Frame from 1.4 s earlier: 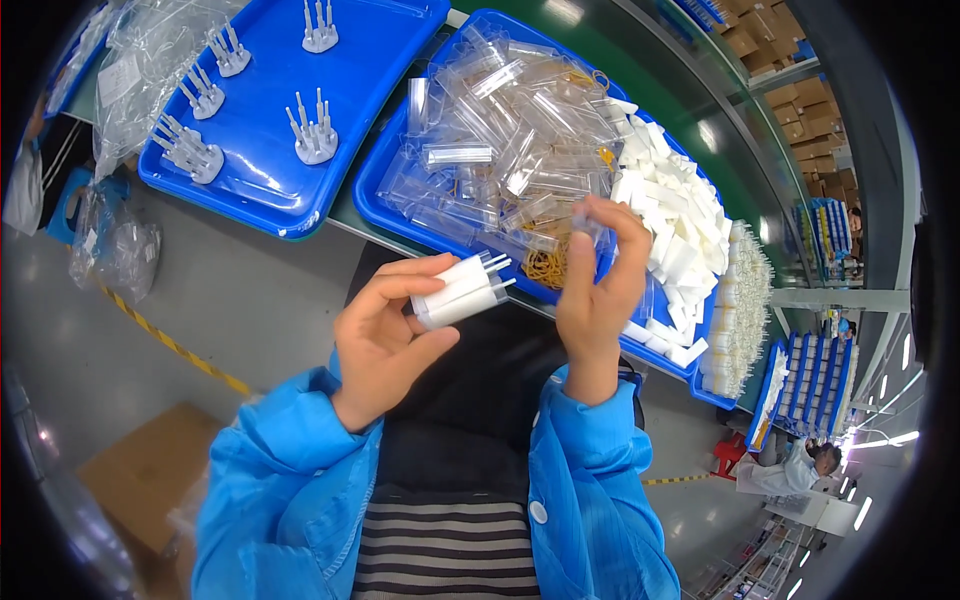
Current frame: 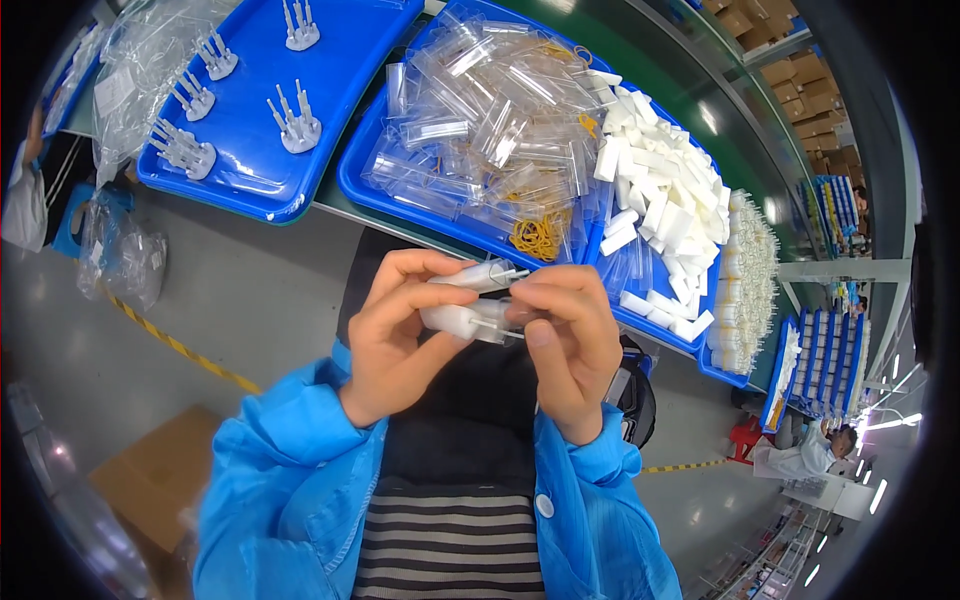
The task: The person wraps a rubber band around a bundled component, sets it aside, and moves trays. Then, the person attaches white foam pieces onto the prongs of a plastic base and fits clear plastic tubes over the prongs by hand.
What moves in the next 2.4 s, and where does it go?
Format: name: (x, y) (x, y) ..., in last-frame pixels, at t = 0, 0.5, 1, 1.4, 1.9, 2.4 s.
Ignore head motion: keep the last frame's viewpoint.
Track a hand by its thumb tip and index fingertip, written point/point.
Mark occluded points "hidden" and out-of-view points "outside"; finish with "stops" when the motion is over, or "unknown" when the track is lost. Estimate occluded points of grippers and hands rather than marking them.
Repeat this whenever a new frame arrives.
pronged plastic base with white foam pieces: (471, 303) (460, 296) (457, 294) (463, 289) (498, 292) (511, 291)
clear plastic tube: (522, 315) (531, 312) (527, 306) (528, 290) hidden hidden
left hand: (471, 332)/(474, 298) (468, 326)/(462, 288) (466, 320)/(461, 289) (471, 319)/(469, 281) (489, 327)/(479, 274) (489, 359)/(483, 255)
right hand: (528, 325)/(524, 287) (521, 319)/(543, 286) (507, 317)/(536, 283) (503, 297)/(549, 245) (471, 317)/(543, 251) (487, 332)/(549, 246)

